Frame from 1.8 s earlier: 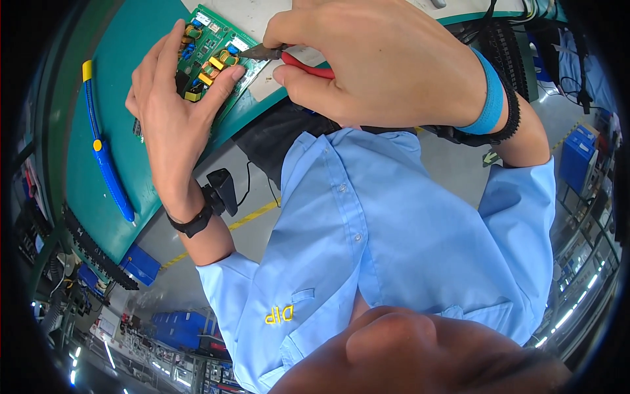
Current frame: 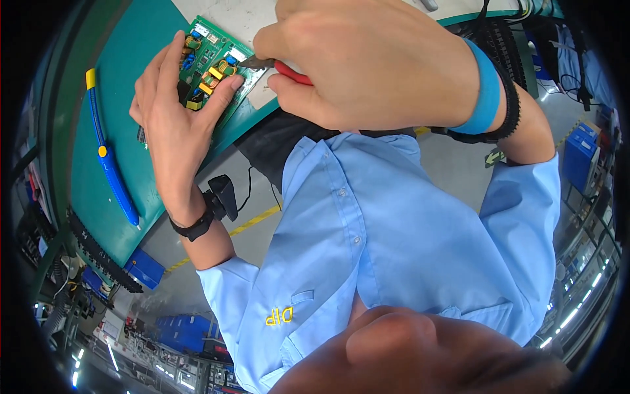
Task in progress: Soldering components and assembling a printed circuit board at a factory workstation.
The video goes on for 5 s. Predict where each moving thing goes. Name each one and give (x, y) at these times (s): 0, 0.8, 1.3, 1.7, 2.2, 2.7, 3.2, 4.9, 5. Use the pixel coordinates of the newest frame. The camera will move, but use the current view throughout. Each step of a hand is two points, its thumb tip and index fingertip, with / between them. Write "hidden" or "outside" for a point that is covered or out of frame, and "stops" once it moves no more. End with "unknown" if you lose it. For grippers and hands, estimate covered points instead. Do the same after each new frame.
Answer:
green circuit board: (202, 85) (130, 143) (141, 169) (162, 164) (146, 183) (200, 98) (200, 105) (209, 105) (209, 105)
red-handled needle-nose pliers: (281, 65) outside outside outside outside (309, 11) (290, 92) (261, 91) (261, 93)
left hand: (239, 82)/(188, 35) (148, 181)/(115, 76) (80, 233)/(132, 78) (80, 193)/(145, 74) (80, 222)/(134, 80) (242, 120)/(199, 47) (255, 121)/(215, 78) (240, 95)/(235, 85) (240, 95)/(235, 85)
right hand: (288, 79)/(310, 59) outside outside outside outside outside (311, 55)/(300, 34) (314, 89)/(319, 81) (326, 87)/(331, 80)

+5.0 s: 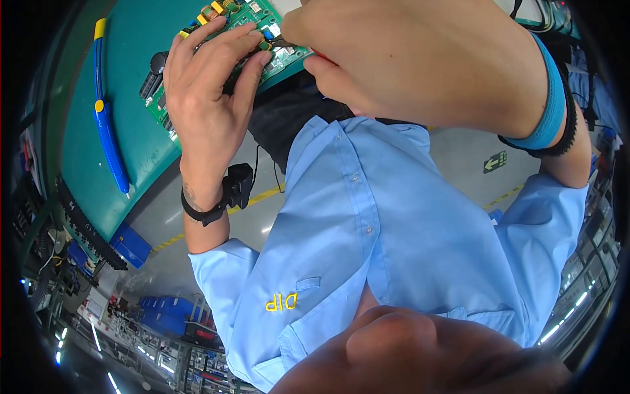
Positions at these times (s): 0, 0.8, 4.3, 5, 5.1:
green circuit board: (224, 61) (223, 59) hidden (231, 50) (232, 51)
red-handled needle-nose pliers: (293, 45) (342, 58) stops
right hand: (369, 50)/(373, 44) (360, 82)/(381, 74) (365, 84)/(363, 69) (372, 91)/(367, 74) (371, 90)/(367, 73)

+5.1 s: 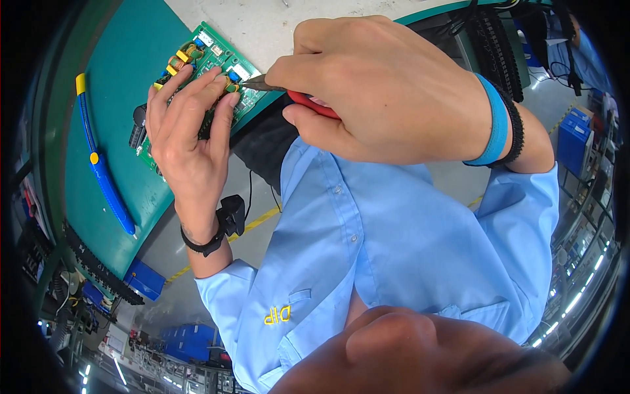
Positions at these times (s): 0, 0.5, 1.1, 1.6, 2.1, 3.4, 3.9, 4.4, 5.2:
green circuit board: (200, 98) (200, 97) (194, 103) (198, 101) (194, 114) (243, 141) (239, 135) (251, 140) (234, 137)
red-handled needle-nose pliers: (289, 91) (287, 91) (310, 19) outside outside stops
left hand: (230, 95)/(225, 84) (230, 96)/(226, 84) (232, 99)/(221, 81) (229, 138)/(192, 75) (226, 156)/(198, 87) (225, 135)/(214, 85) (239, 138)/(206, 101) (231, 134)/(217, 89) (235, 106)/(251, 80)
right hand: (332, 110)/(325, 95) (322, 109)/(313, 93) (345, 84)/(331, 64) (293, 52)/(285, 40) (264, 96)/(255, 84) (209, 72)/(210, 67) (224, 52)/(212, 40) outside (497, 17)/outside

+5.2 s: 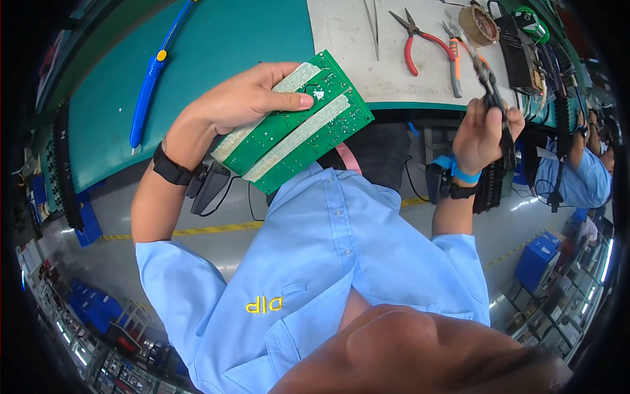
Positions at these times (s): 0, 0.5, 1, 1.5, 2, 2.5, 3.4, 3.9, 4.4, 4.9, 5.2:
green circuit board: (293, 122) (285, 128) (285, 127) (285, 128) (285, 128) (284, 127) (255, 85) (260, 97) (261, 103) (266, 106) (254, 84)
black soldering gun: (491, 97) (412, 140) (402, 137) (401, 136) (405, 134) (460, 99) (483, 68) (451, 57) (451, 55) stops
left hand: (316, 100)/(327, 93) (314, 108)/(325, 96) (316, 111)/(327, 98) (315, 111)/(325, 99) (313, 111)/(328, 99) (309, 104)/(322, 100) (264, 93)/(294, 54) (278, 113)/(300, 78) (284, 119)/(303, 84) (289, 125)/(308, 92) (266, 103)/(279, 59)
right hand: (502, 124)/(506, 102) (407, 164)/(420, 128) (396, 160)/(405, 134) (397, 157)/(404, 132) (399, 154)/(408, 129) (443, 111)/(457, 86) (481, 69)/(486, 49) (437, 61)/(446, 39) stops

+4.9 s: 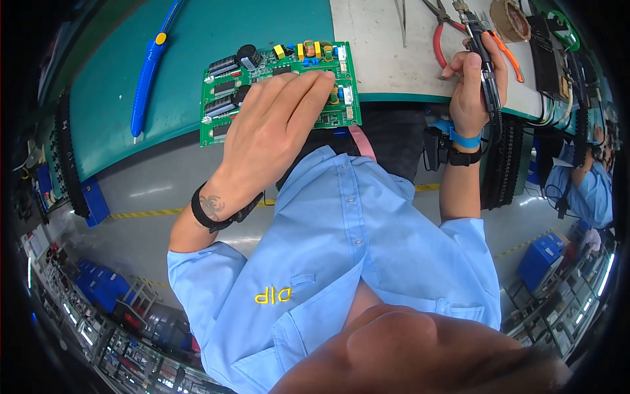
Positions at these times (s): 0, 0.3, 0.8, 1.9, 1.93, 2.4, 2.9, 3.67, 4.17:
green circuit board: (281, 91) (267, 69) (278, 67) (310, 81) (310, 81) (309, 84) (310, 84) (300, 82) (305, 79)
left hand: (306, 111)/(328, 77) (280, 90)/(296, 42) (273, 33)/(290, 16) (295, 41)/(313, 26) (295, 42)/(312, 26) (294, 49)/(311, 29) (293, 52)/(309, 30) (273, 48)/(290, 27) (280, 51)/(293, 30)

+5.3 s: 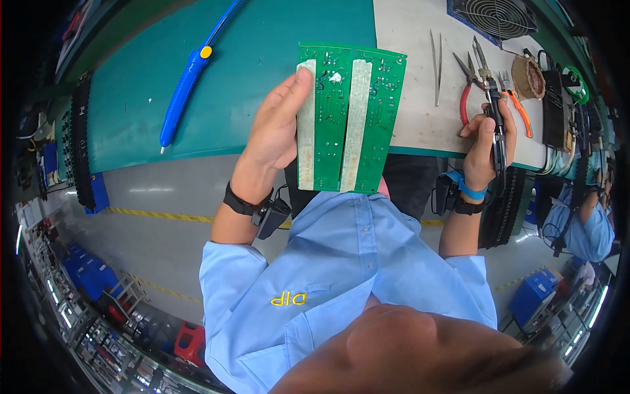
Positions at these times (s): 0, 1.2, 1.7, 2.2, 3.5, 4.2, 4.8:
green circuit board: (348, 116) hidden (344, 114) (341, 115) (335, 109) (337, 111) (340, 110)

